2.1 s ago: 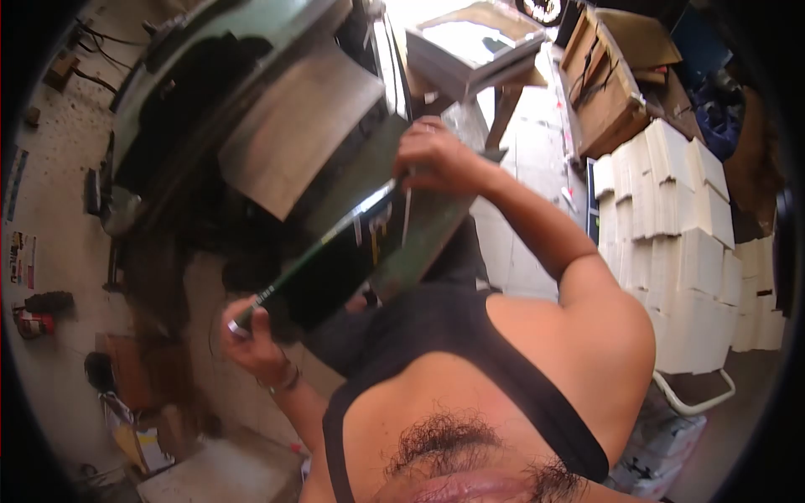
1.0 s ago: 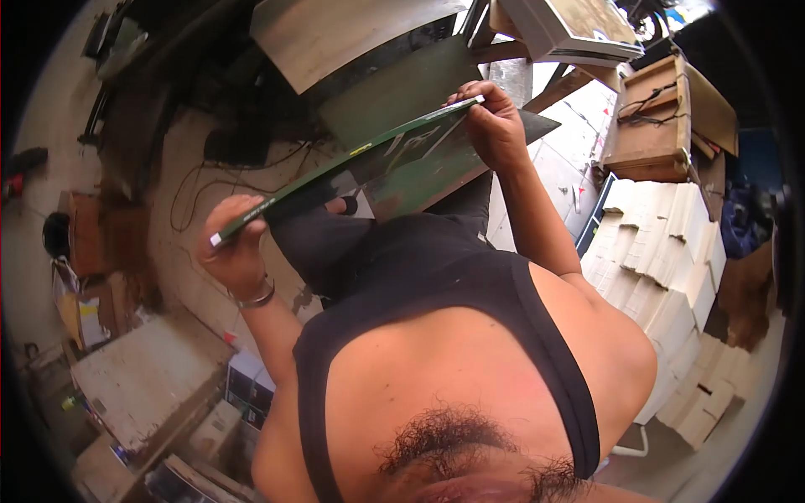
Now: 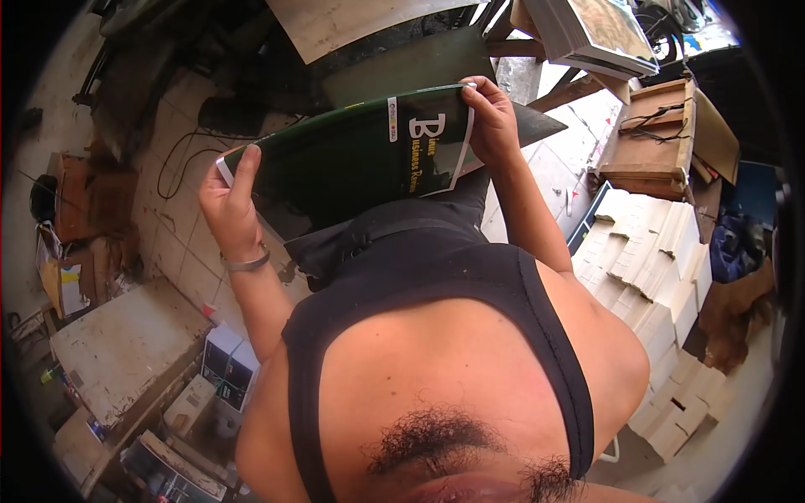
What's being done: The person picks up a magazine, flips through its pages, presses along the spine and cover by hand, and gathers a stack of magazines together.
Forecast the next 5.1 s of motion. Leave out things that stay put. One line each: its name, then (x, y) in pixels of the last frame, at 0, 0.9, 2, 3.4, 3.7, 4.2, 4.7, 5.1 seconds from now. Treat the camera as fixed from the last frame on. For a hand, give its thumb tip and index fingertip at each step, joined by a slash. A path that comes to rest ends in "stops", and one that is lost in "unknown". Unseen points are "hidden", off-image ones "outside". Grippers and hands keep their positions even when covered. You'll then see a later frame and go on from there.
dark green Binus Business Review magazine: (355, 161) (381, 138) (354, 120) (317, 117) (313, 124) (313, 126) (352, 147) (367, 149)
left hand: (249, 151)/(246, 146) (333, 156)/(324, 132) (232, 137)/(228, 115) (260, 139)/(265, 117) (263, 144)/(269, 121) (264, 146)/(274, 120) (276, 154)/(258, 123) (291, 154)/(278, 129)
right hand: (465, 90)/(464, 85) (404, 92)/(406, 75) (430, 130)/(433, 106) (382, 118)/(362, 58) (380, 128)/(345, 83) (381, 130)/(344, 83) (411, 135)/(345, 126) (431, 136)/(364, 131)

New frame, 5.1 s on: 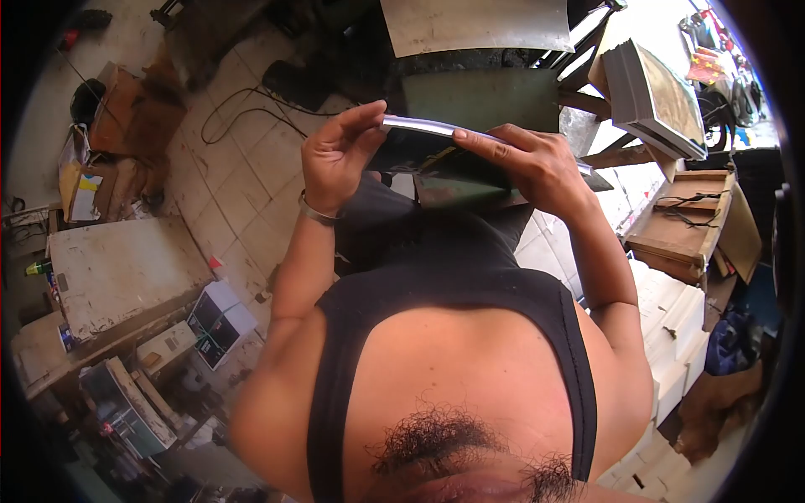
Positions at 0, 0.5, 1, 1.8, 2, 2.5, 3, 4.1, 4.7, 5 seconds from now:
dark green Binus Business Review magazine: (453, 151) (461, 156) (464, 156) (476, 155) (478, 159) (479, 163) (482, 164) (459, 107) (447, 108) (400, 70)
left hand: (380, 131)/(375, 104) (391, 146)/(390, 123) (396, 149)/(394, 141) (398, 154)/(399, 154) (397, 160)/(400, 161) (397, 164)/(402, 168) (399, 166)/(390, 153) (354, 107)/(376, 105) (333, 86)/(366, 74) (302, 79)/(333, 69)
right hand: (508, 159)/(458, 133) (518, 162)/(464, 146) (518, 167)/(466, 145) (517, 170)/(469, 169) (511, 176)/(471, 168) (505, 183)/(474, 174) (508, 183)/(473, 169) (535, 131)/(546, 89) (525, 128)/(573, 72) (465, 173)/(434, 137)

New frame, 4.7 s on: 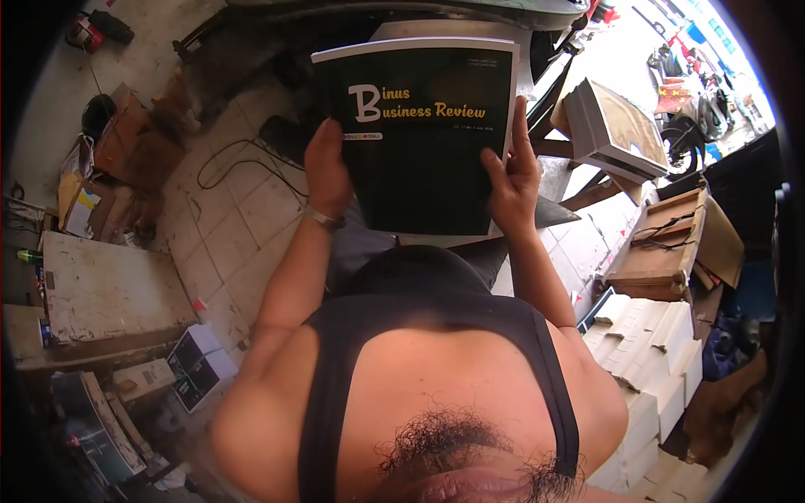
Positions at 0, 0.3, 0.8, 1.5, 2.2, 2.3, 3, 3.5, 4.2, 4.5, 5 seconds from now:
dark green Binus Business Review magazine: (419, 141) (382, 106) (341, 118) (338, 116) (331, 121) (332, 120) (349, 105) (355, 104) (369, 115) (366, 117) (362, 121)
left hand: (330, 122)/(356, 117) (306, 114)/(331, 109) (285, 138)/(313, 129) (285, 144)/(313, 134) (279, 145)/(308, 134) (279, 145)/(307, 133) (293, 126)/(319, 115) (282, 128)/(297, 109) (292, 136)/(309, 114) (293, 136)/(311, 115) (296, 137)/(315, 122)
right hand: (482, 152)/(518, 102) (431, 183)/(402, 137) (351, 235)/(277, 203) (327, 242)/(262, 198) (327, 253)/(265, 212) (327, 251)/(264, 215) (356, 211)/(306, 178) (426, 151)/(421, 107) (446, 134)/(438, 85) (444, 132)/(430, 87) (434, 142)/(416, 97)

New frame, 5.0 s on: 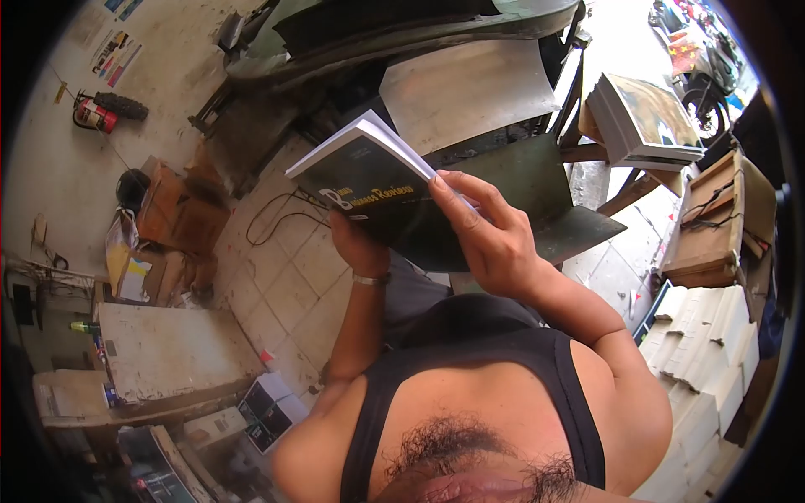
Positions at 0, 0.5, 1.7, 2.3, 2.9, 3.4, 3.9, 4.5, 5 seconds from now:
dark green Binus Business Review magazine: (390, 195) (384, 202) (380, 198) (372, 216) (370, 217) (381, 211) (381, 208) stops
left hand: (331, 213)/(346, 192) (337, 205)/(355, 195) (324, 201)/(342, 185) (319, 209)/(329, 192) (319, 211)/(333, 194) (341, 216)/(358, 201) (369, 212)/(379, 205) (361, 215)/(378, 204) (361, 215)/(380, 202)
right hand: (462, 216)/(434, 182) (444, 239)/(406, 210) (461, 247)/(424, 187) (469, 244)/(487, 233) (468, 242)/(482, 234) (430, 238)/(388, 193) (415, 228)/(364, 191) stops

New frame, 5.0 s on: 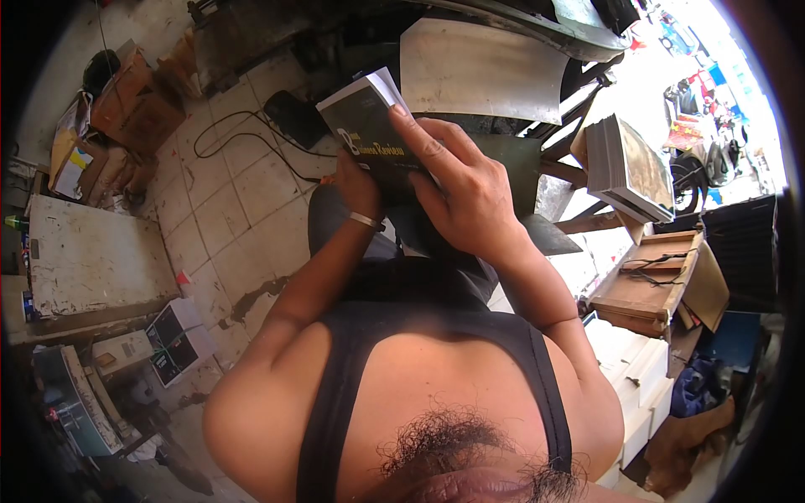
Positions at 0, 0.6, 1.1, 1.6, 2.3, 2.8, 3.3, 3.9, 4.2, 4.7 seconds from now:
dark green Binus Business Review magazine: (377, 141) (374, 146) (379, 145) (367, 137) (338, 156) (342, 150) (330, 157) (325, 160) (337, 139) (354, 153)
left hand: (342, 147)/(363, 141) (342, 146)/(363, 138) (341, 148)/(363, 143) (310, 141)/(331, 133) (319, 154)/(345, 132) (309, 149)/(332, 126) (322, 159)/(344, 142) (320, 152)/(338, 135) (321, 132)/(309, 121) (285, 139)/(321, 120)
right hand: (426, 173)/(398, 112) (419, 182)/(392, 120) (422, 180)/(397, 115) (431, 206)/(397, 161) (420, 226)/(372, 224) (411, 224)/(371, 219) (415, 228)/(367, 221) (413, 232)/(368, 224) (436, 214)/(389, 194) (461, 224)/(431, 184)

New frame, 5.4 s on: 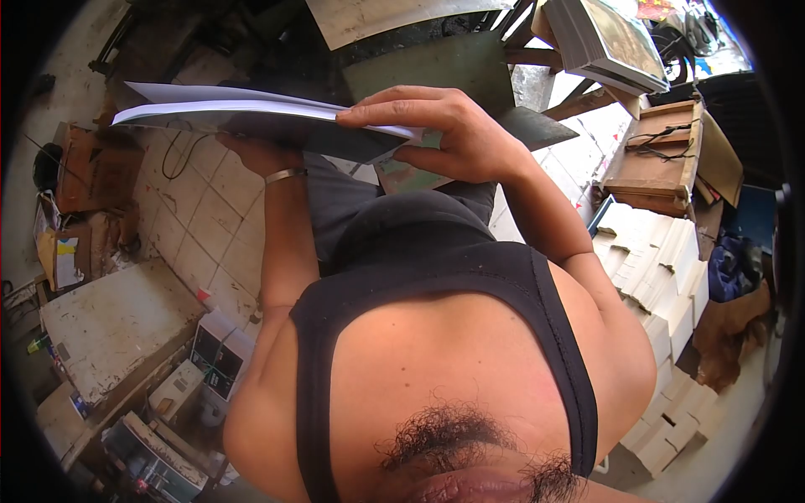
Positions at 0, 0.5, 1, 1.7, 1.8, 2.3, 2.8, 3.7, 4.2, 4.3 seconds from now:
dark green Binus Business Review magazine: (277, 119) (276, 117) (268, 113) (273, 118) (273, 121) (261, 144) (284, 125) (314, 151) (305, 155) (308, 155)
left hand: (217, 140)/(243, 101) (222, 135)/(248, 99) (235, 130)/(247, 107) (257, 135)/(276, 98) (257, 133)/(277, 97) (245, 146)/(262, 108) (242, 127)/(253, 111) (254, 126)/(272, 106) (248, 133)/(267, 113) (247, 132)/(265, 112)
right hand: (409, 149)/(350, 123) (409, 150)/(349, 122) (402, 156)/(349, 156) (394, 168)/(354, 176) (394, 168)/(356, 179) (401, 177)/(360, 188) (400, 206)/(358, 159) (370, 146)/(298, 140) (378, 144)/(314, 133) (377, 149)/(314, 138)

